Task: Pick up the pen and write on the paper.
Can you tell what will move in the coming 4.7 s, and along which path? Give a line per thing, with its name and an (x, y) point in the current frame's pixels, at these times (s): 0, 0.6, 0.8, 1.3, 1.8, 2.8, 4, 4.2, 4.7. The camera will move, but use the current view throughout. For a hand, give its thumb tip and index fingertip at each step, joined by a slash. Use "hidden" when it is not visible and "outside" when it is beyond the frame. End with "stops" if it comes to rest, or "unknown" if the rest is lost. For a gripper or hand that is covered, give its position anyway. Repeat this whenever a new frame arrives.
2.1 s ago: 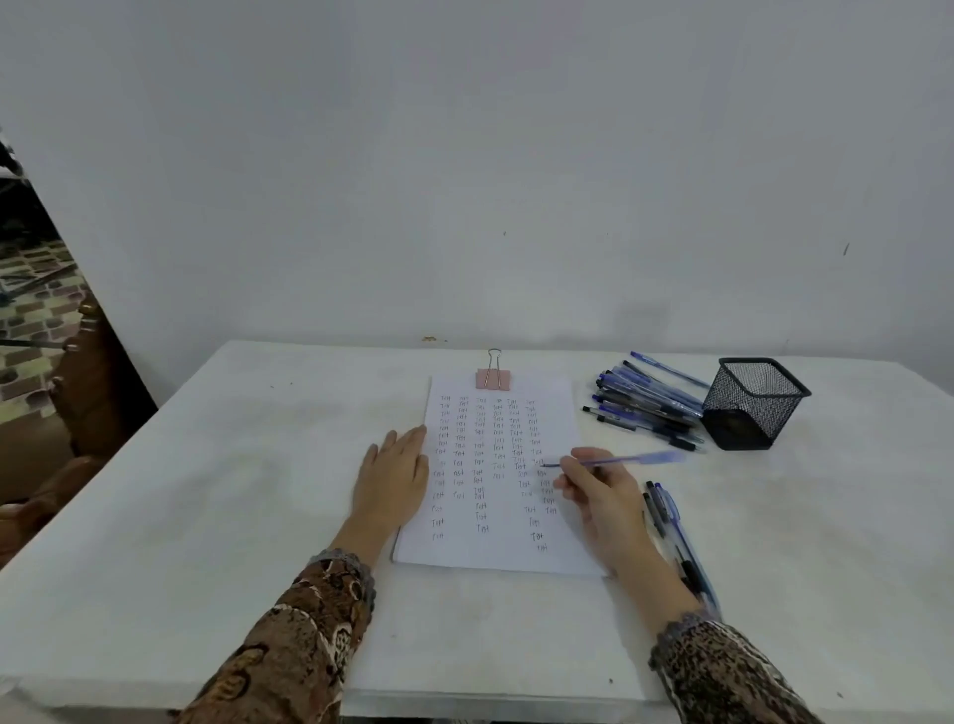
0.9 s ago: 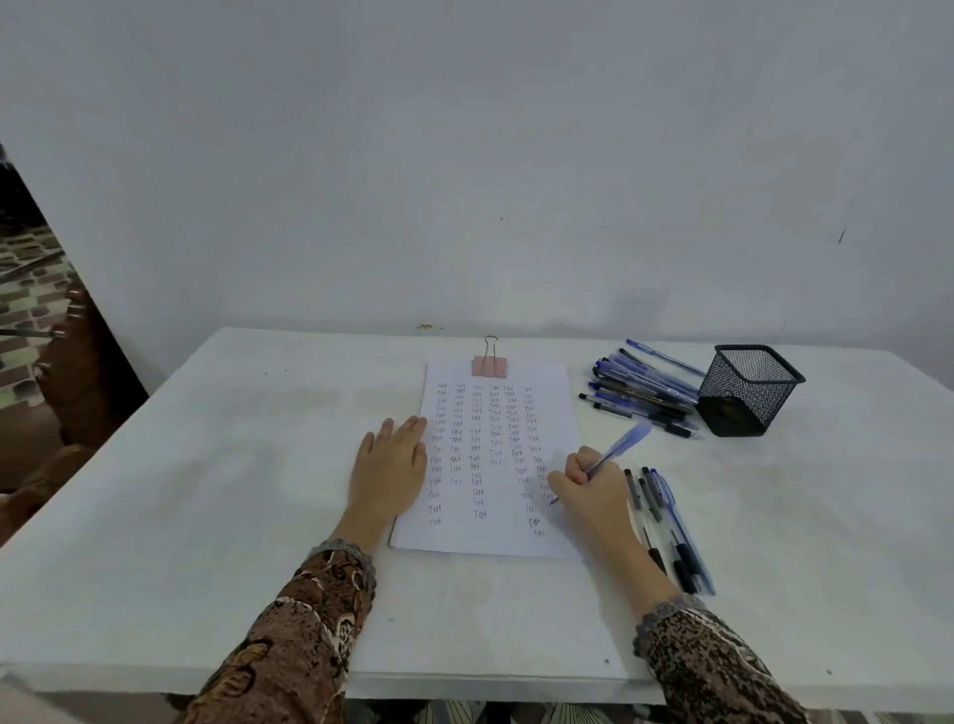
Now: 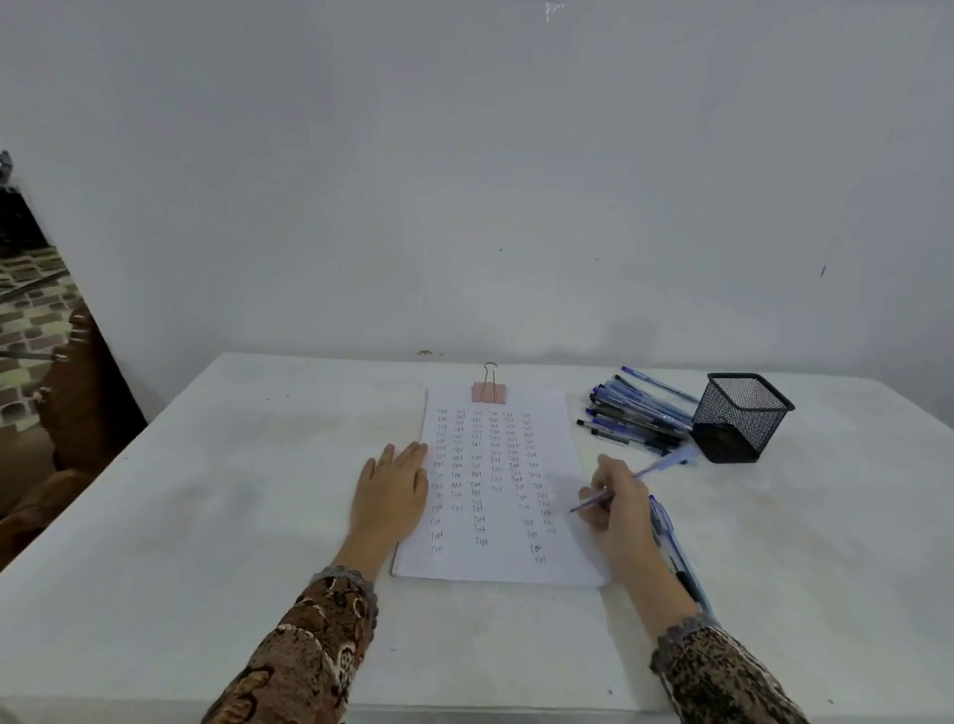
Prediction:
blue ballpoint pen: (629, 479) (522, 440) (519, 466) (567, 409) (539, 434) (520, 460) (687, 549) stops
blue pen cap: (675, 457) (490, 429) (471, 471) (469, 453) (474, 462) (474, 467) (664, 502) stops
clear pen with black grip: hidden hidden hidden hidden hidden hidden hidden (640, 426) (627, 394)
left hand: (418, 465)/(422, 435) (455, 467)/(448, 429) (472, 468)/(476, 466) (483, 453)/(485, 446) (486, 463)/(491, 452) (477, 469)/(490, 467) (431, 457)/(430, 435) stops
right hand: (591, 462)/(607, 492) (507, 433)/(504, 451) (480, 473)/(501, 493) (589, 384)/(562, 398) (567, 413)/(544, 431) (514, 456)/(507, 460) (664, 454)/(658, 452) (630, 435)/(617, 428) (624, 372)/(616, 375)

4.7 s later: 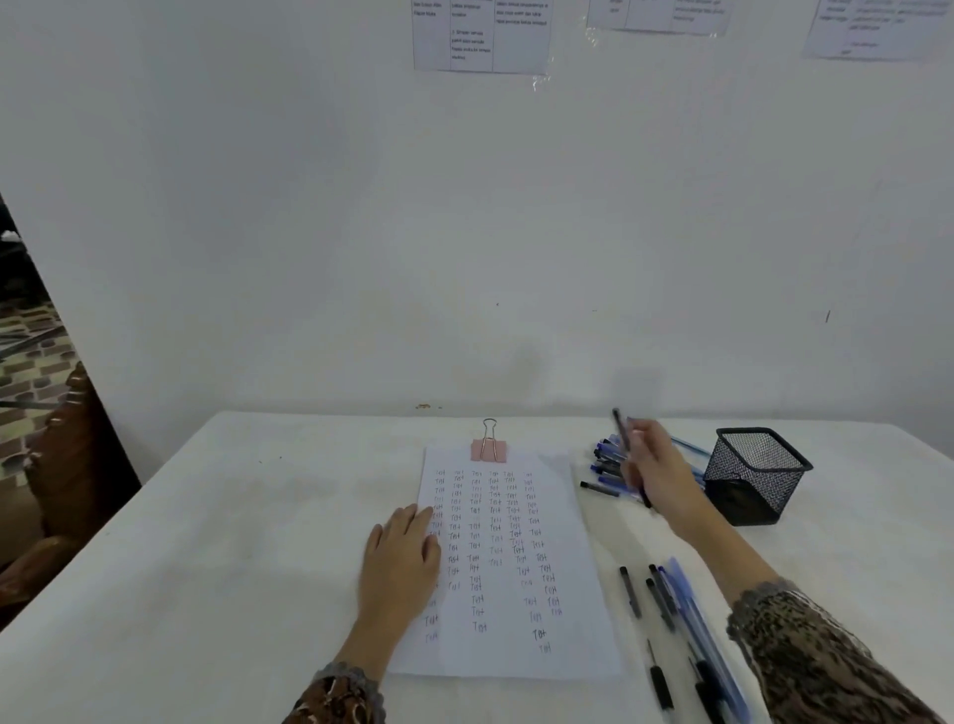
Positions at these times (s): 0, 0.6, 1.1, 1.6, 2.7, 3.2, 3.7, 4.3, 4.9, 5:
clear pen with black grip: (632, 458) (586, 578) (623, 597) (606, 585) (612, 585) (623, 544) (571, 528) (722, 592) hidden hidden
right hand: (628, 434)/(619, 439) (610, 505)/(578, 505) (564, 586)/(600, 599) (563, 598)/(595, 602) (575, 602)/(603, 599) (614, 492)/(600, 530) (596, 490)/(583, 499) (704, 560)/(710, 566) (635, 582)/(688, 569) (644, 558)/(691, 547)

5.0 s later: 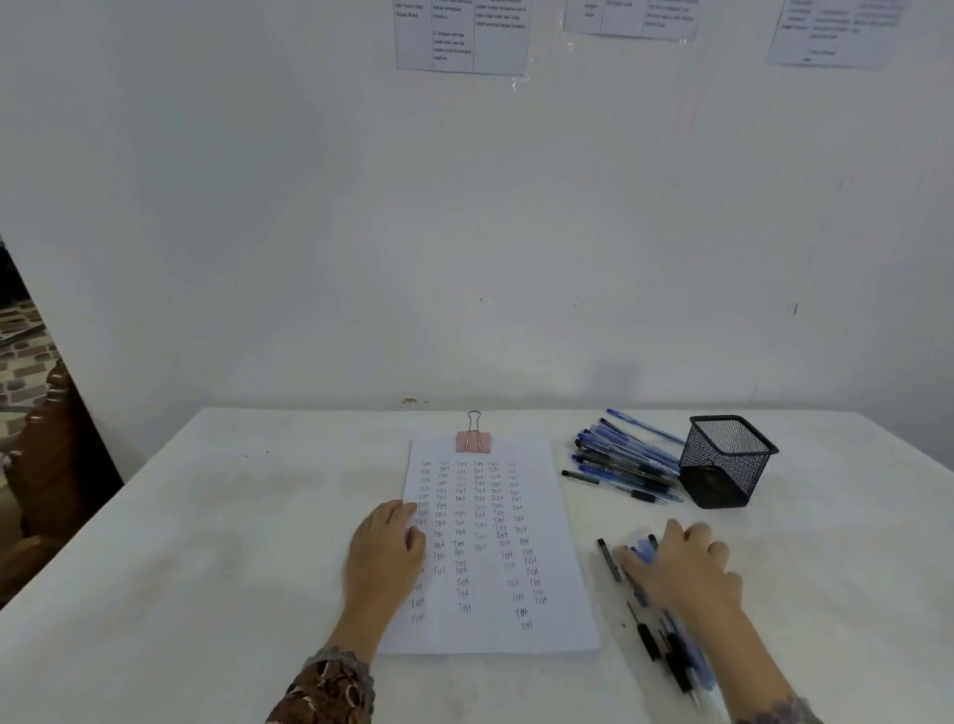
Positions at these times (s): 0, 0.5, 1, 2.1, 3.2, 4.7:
clear pen with black grip: (613, 487) (612, 486) (609, 417) (569, 533) (590, 570) (598, 571)
right hand: (620, 538)/(665, 527) (591, 483)/(589, 468) (625, 384)/(610, 390) (552, 511)/(551, 525) (552, 589)/(584, 586) (562, 586)/(589, 585)

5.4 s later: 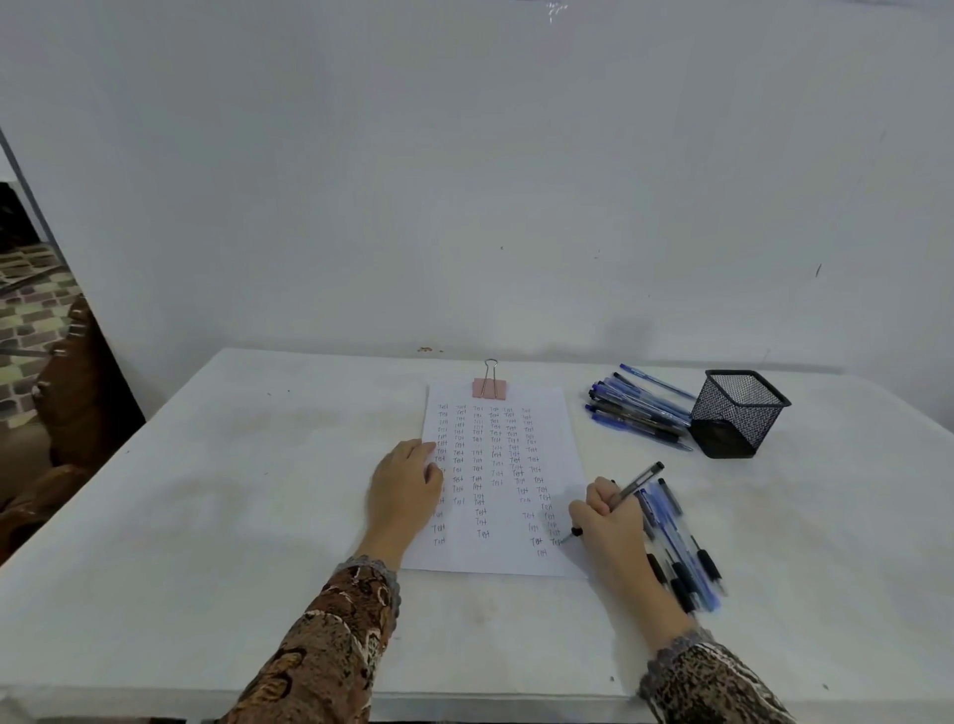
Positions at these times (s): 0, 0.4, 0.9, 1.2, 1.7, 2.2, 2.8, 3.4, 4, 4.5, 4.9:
clear pen with black grip: (614, 502) (607, 448) (589, 461) (633, 436) (693, 530) (701, 531) stops
dark retractable pen: hidden hidden hidden hidden hidden (642, 415) (635, 380) (594, 480) (596, 484) (623, 515) (618, 516)
right hand: (577, 521)/(608, 516) (629, 419)/(596, 430) (609, 437)/(605, 441) (640, 408)/(626, 409) (620, 500)/(685, 501) (644, 419)/(655, 418) (640, 384)/(635, 379) (656, 463)/(610, 489) (629, 456)/(571, 441) (580, 513)/(609, 520) (579, 531)/(615, 520)

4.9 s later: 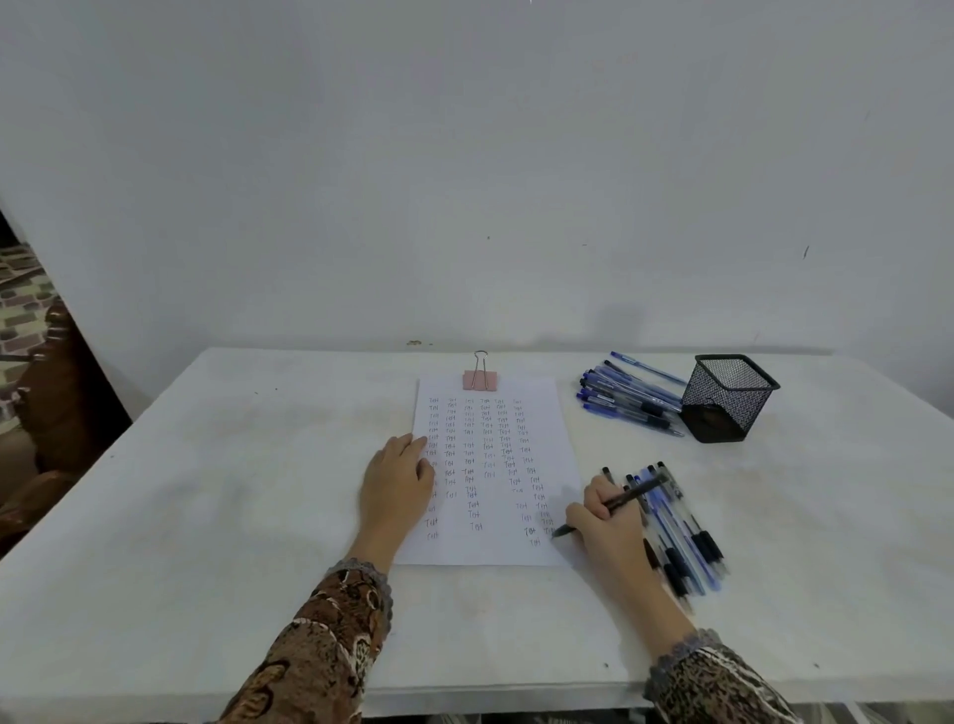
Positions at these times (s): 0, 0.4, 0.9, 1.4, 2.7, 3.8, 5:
dark retractable pen: (610, 505) (610, 486) (613, 504) (605, 503) (610, 501) (609, 500) (575, 453)
right hand: (572, 521)/(607, 508) (568, 492)/(587, 493) (572, 519)/(603, 505) (567, 515)/(597, 512) (569, 517)/(597, 511) (569, 515)/(598, 510) (575, 418)/(573, 426)

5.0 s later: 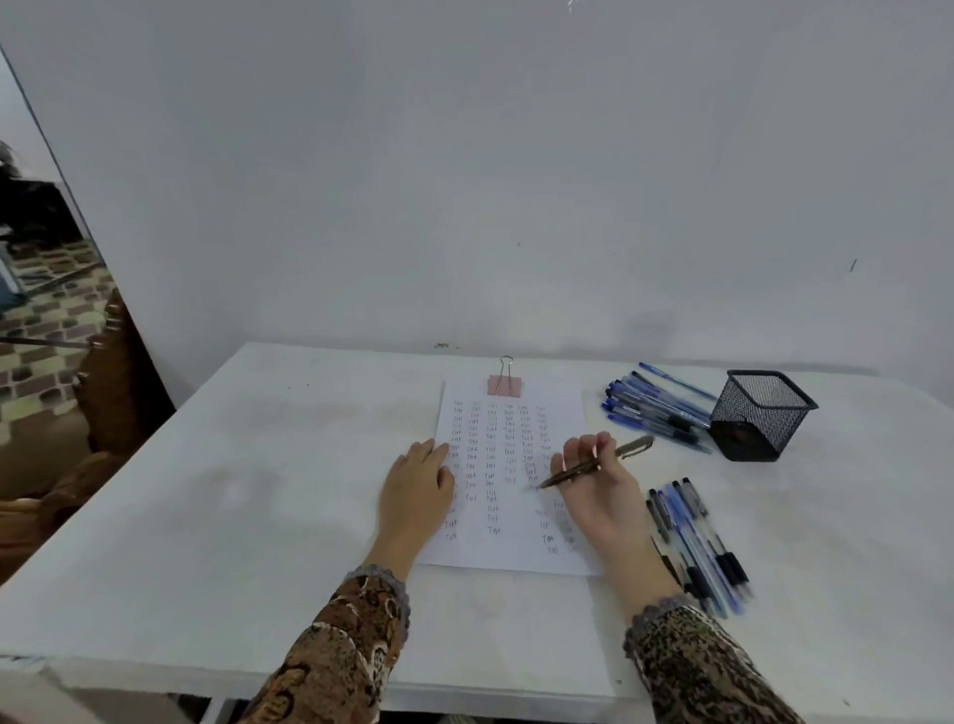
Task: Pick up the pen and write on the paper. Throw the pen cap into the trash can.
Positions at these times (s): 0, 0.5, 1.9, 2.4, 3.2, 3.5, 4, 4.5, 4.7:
dark retractable pen: (596, 463) (583, 469) (607, 485) (645, 702) outside outside hidden hidden hidden
left hand: (442, 462)/(444, 439) (442, 462)/(444, 436) (445, 499)/(451, 471) (458, 608)/(476, 562) outside outside outside outside outside
right hand: (598, 427)/(596, 435) (624, 436)/(603, 434) (599, 465)/(581, 479) (598, 636)/(601, 645) outside outside outside outside outside

